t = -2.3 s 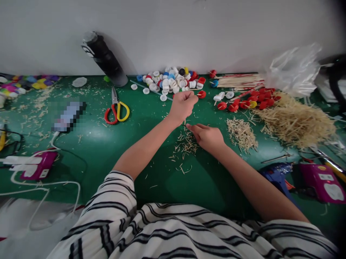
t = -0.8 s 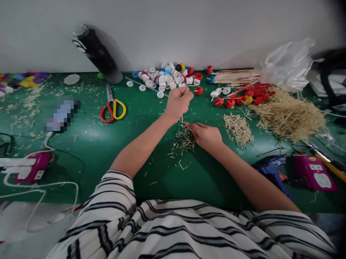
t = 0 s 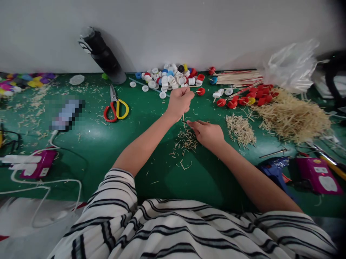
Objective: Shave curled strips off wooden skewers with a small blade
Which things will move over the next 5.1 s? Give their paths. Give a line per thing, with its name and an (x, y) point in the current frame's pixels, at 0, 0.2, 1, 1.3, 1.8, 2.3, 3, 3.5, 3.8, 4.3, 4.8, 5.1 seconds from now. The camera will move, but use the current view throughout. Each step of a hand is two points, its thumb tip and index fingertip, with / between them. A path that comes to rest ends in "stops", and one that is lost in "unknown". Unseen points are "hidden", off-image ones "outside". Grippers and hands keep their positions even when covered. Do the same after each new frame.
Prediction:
left hand: (195, 93)/(183, 99) (196, 92)/(183, 99) (201, 93)/(184, 100) (203, 103)/(184, 104) (206, 97)/(184, 102) (200, 102)/(185, 103) (202, 92)/(188, 102) (197, 94)/(186, 100) (197, 95)/(186, 101) (202, 95)/(186, 102) stops
right hand: (193, 127)/(187, 122) (194, 128)/(188, 123) (198, 132)/(190, 127) (196, 127)/(187, 124) (194, 128)/(188, 124) (196, 132)/(188, 127) (194, 127)/(187, 123) (191, 127)/(188, 123) (192, 127)/(188, 124) stops

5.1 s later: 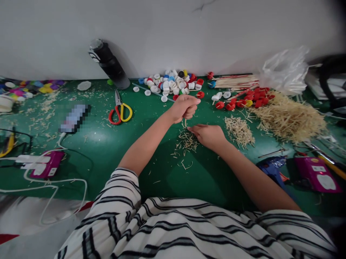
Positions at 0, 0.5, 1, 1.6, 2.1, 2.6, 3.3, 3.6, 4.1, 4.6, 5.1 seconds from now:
wooden skewer: (185, 119) (185, 120) (185, 120) (185, 120) (189, 116) (190, 118) (143, 121) (130, 133) (128, 133) (125, 131) (125, 131)
small dark blade: (191, 131) (195, 132) (191, 129) (192, 132) (207, 128) (209, 134) (169, 190) (174, 158) (176, 154) (163, 143) (141, 158)
loose scatter of wood shavings: (187, 142) (187, 142) (187, 142) (187, 142) (187, 142) (187, 142) (187, 142) (188, 140) (194, 138) stops
right hand: (193, 131)/(189, 129) (197, 131)/(193, 130) (195, 133)/(189, 127) (197, 136)/(190, 131) (210, 129)/(206, 127) (203, 136)/(199, 133) (175, 190)/(174, 187) (180, 160)/(180, 161) (176, 160)/(176, 157) (167, 147)/(168, 147) (145, 160)/(147, 158)

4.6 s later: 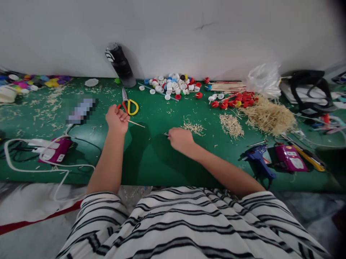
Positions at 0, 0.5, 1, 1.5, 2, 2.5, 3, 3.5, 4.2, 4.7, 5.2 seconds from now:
wooden skewer: (134, 123) (133, 124) (123, 123) (126, 125) (142, 127) (152, 132) (150, 133) (152, 134) (156, 130) (196, 113) (196, 119)
small dark blade: (167, 135) (149, 147) (168, 115) (183, 99) (185, 116) (190, 129) (203, 125) (229, 126) (248, 119) (240, 123) (260, 121)
small dense pile of wood shavings: (231, 126) (231, 126) (231, 126) (231, 126) (231, 126) (231, 126) (231, 126) (234, 118) hidden hidden hidden
left hand: (118, 106)/(116, 114) (117, 107)/(115, 115) (100, 109)/(100, 116) (106, 107)/(105, 117) (127, 110)/(123, 119) (143, 114)/(136, 121) (141, 116)/(134, 123) (143, 117)/(136, 123) (143, 114)/(138, 122) (194, 101)/(183, 115) (198, 103)/(187, 115)
right hand: (171, 138)/(172, 139) (152, 148)/(154, 147) (170, 120)/(170, 118) (185, 104)/(185, 104) (188, 114)/(186, 116) (191, 131)/(189, 132) (205, 128)/(204, 130) (228, 124)/(227, 126) (250, 120)/(249, 121) (243, 121)/(239, 124) unknown

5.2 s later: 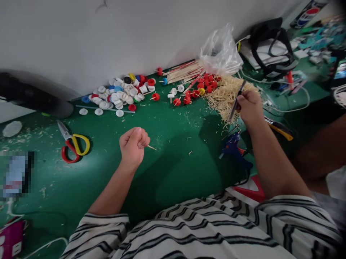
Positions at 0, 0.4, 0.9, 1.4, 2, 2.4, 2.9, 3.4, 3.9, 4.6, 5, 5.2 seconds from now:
wooden skewer: (150, 147) (146, 153) (145, 159) (142, 158) (146, 160) (145, 148) (152, 137) (152, 127) (146, 121) stops
small dark blade: (224, 111) (241, 103) (188, 141) (213, 117) (199, 128) (206, 122) (155, 172) (170, 131) (164, 126) stops
left hand: (142, 128)/(137, 145) (140, 134)/(135, 151) (136, 133)/(133, 149) (137, 133)/(133, 148) (147, 137)/(144, 151) (150, 131)/(146, 145) (152, 118)/(154, 136) (142, 101)/(151, 120) (128, 100)/(139, 113) stops

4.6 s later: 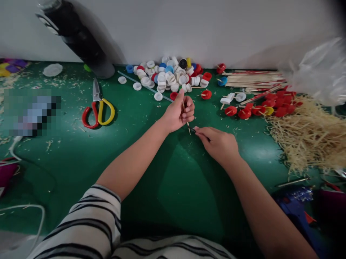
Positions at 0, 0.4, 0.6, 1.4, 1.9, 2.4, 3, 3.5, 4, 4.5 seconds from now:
left hand: (181, 84)/(188, 104) (183, 84)/(189, 105) (182, 85)/(187, 104) (182, 85)/(186, 104) (183, 85)/(186, 104) (179, 84)/(183, 102) (182, 85)/(186, 103) (181, 85)/(186, 103) (187, 87)/(189, 103) (189, 88)/(190, 103)
right hand: (199, 133)/(195, 130) (199, 133)/(195, 132) (199, 133)/(196, 132) (199, 135)/(197, 135) (200, 136)/(198, 136) (200, 137)/(197, 137) (200, 137)/(198, 136) (200, 137)/(198, 137) (200, 134)/(198, 133) (199, 135)/(196, 134)

